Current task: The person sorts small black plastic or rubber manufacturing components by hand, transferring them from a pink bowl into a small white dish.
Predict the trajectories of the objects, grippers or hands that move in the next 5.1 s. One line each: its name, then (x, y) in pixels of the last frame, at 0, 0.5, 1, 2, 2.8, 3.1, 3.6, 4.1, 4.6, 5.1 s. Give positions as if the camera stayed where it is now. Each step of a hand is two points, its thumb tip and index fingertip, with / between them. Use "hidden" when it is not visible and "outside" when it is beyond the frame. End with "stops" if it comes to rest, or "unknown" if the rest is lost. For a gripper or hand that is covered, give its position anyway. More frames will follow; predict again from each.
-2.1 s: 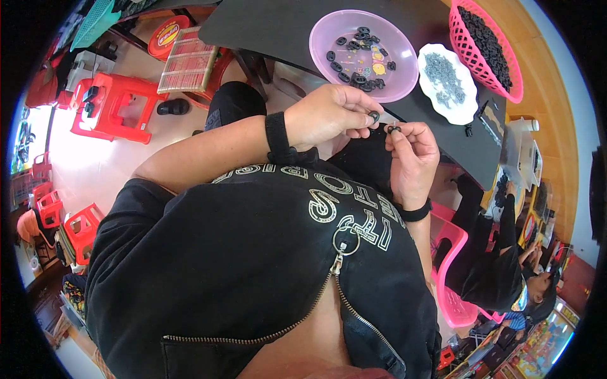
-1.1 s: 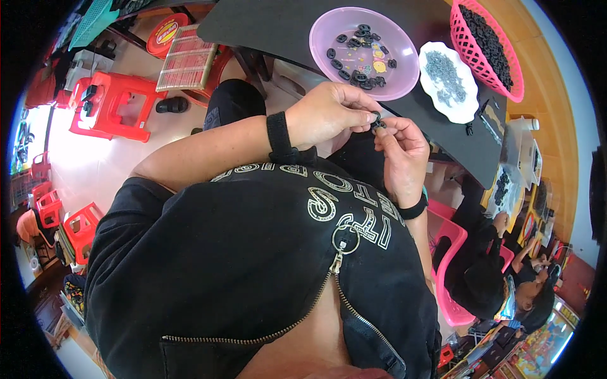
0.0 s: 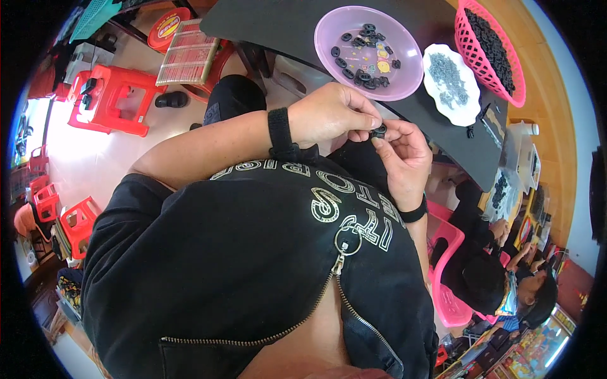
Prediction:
left hand: (378, 121)/(381, 125) (379, 119)/(381, 125) (378, 122)/(381, 124) (380, 130)/(374, 139) (382, 125)/(374, 141) (382, 129)/(375, 141) (381, 120)/(376, 134) (367, 112)/(372, 118) (351, 65)/(355, 55) (347, 66)/(349, 62)
right hand: (376, 140)/(385, 122) (374, 140)/(384, 122) (375, 138)/(386, 119) (370, 143)/(379, 130) (376, 144)/(384, 138) (373, 143)/(385, 130) (376, 144)/(387, 128) (481, 91)/(487, 88) (450, 99)/(452, 96) (459, 99)/(461, 101)

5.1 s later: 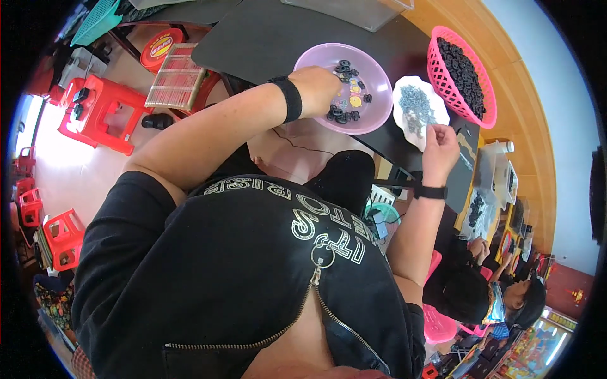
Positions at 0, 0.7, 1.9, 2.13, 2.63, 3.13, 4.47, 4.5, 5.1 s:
left hand: (322, 100)/(325, 96) (333, 106)/(341, 103) (353, 138)/(353, 127) (355, 121)/(353, 115) (335, 131)/(333, 128) (324, 127)/(323, 130) (334, 150)/(338, 150) (335, 151)/(339, 150) (338, 143)/(340, 143)
right hand: (428, 126)/(431, 128) (392, 141)/(392, 140) (389, 143)/(390, 140) (389, 141)/(390, 138) (377, 140)/(382, 129) (367, 127)/(369, 120) (347, 150)/(344, 150) stops

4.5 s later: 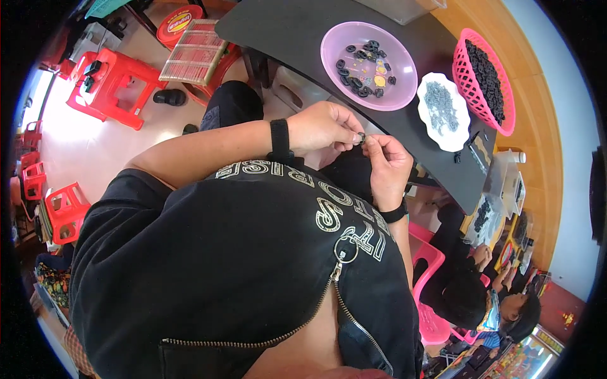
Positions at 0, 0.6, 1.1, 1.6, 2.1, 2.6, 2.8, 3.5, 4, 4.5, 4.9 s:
small black plastic plunger: (361, 137) (365, 128) (378, 135) (380, 140) (386, 139) (376, 143) stops
black oval plastic housing: hidden hidden hidden hidden (388, 99) (378, 125) (377, 126) (379, 134) stops
left hand: (359, 137)/(362, 137) (363, 130)/(365, 130) (365, 105)/(367, 104) (354, 80)/(358, 76) (388, 92)/(393, 91) (375, 118)/(381, 117) (375, 119)/(379, 118) (376, 125)/(377, 125) (373, 128)/(374, 127) (374, 133)/(378, 131) (373, 134)/(380, 132)
right hand: (370, 138)/(367, 138) (370, 138)/(369, 135) (380, 141)/(380, 137) (384, 144)/(385, 142) (392, 143)/(390, 142) (385, 144)/(380, 146) (379, 144)/(376, 146) (379, 144)/(374, 145) (377, 144)/(373, 140) (379, 144)/(375, 143) (377, 144)/(382, 137)

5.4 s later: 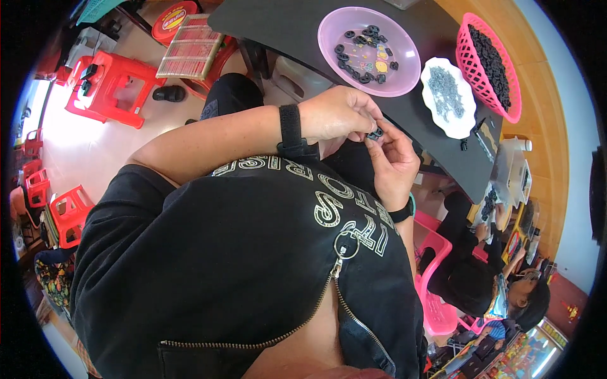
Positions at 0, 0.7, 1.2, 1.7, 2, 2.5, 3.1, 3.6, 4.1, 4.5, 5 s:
black oval plastic housing: (377, 133) (384, 131) (382, 135) (382, 136) (381, 138) (380, 142) (379, 146) (379, 145) (378, 150) (379, 142) hidden
left hand: (375, 125)/(381, 121) (375, 132)/(373, 137) (374, 135)/(370, 139) (380, 128)/(376, 134) (379, 131)/(374, 137) (377, 136)/(371, 141) (374, 139)/(370, 144) (373, 138)/(369, 143) (372, 141)/(368, 147) (375, 132)/(373, 138) (355, 112)/(361, 115)
right hand: (368, 141)/(379, 120) (373, 140)/(386, 122) (370, 142)/(384, 126) (370, 141)/(384, 124) (368, 141)/(380, 127) (367, 142)/(377, 133) (365, 146)/(376, 137) (364, 145)/(373, 136) (366, 147)/(376, 140) (368, 145)/(380, 133) (486, 112)/(493, 103)

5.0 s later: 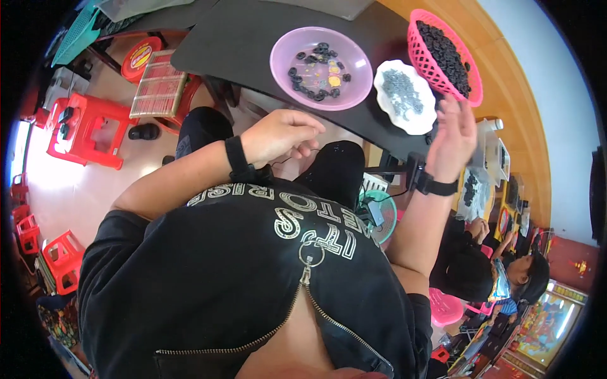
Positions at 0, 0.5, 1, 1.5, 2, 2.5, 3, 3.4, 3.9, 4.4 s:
left hand: (313, 130)/(320, 132) (300, 77)/(306, 71) (316, 77)/(319, 75) (288, 102)/(294, 96) (288, 123)/(296, 120) (311, 86)/(315, 81) (313, 89)/(314, 89) (326, 81)/(323, 81) (320, 112)/(324, 117) (320, 112)/(324, 117)
right hand: (441, 103)/(448, 93) (413, 134)/(411, 128) (411, 136)/(409, 130) (412, 132)/(411, 127) (401, 103)/(404, 101) (398, 102)/(404, 108) (406, 101)/(408, 102) (372, 99)/(372, 91) (329, 125)/(331, 110) (335, 131)/(339, 121)

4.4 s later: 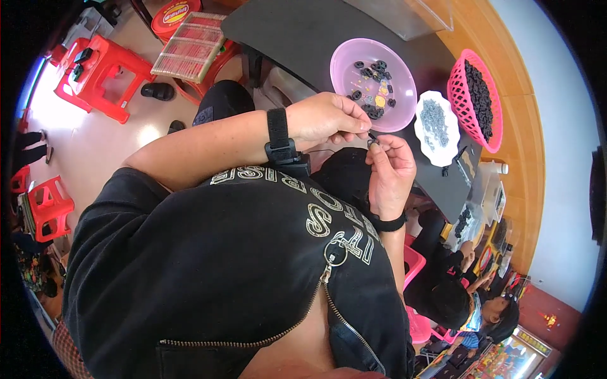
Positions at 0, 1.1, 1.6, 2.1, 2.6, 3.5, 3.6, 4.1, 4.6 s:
small black plastic plunger: (373, 142) (370, 144) (371, 142) (379, 137) (378, 127) (372, 138) (370, 139) (367, 151) (357, 119)
black oval plastic housing: hidden hidden hidden hidden (352, 135) (383, 142) (382, 143) hidden hidden
left hand: (366, 124)/(368, 129) (370, 135)/(370, 138) (372, 134)/(373, 137) (372, 138)/(373, 138) (371, 122)/(375, 126) (366, 137)/(364, 139) (365, 139)/(363, 141) (363, 149)/(361, 147) (354, 117)/(351, 118)
right hand: (375, 145)/(381, 137) (371, 147)/(377, 141) (374, 144)/(379, 140) (381, 143)/(384, 137) (360, 145)/(368, 133) (385, 147)/(390, 144) (382, 147)/(389, 143) (379, 146)/(379, 144) (395, 145)/(395, 142)

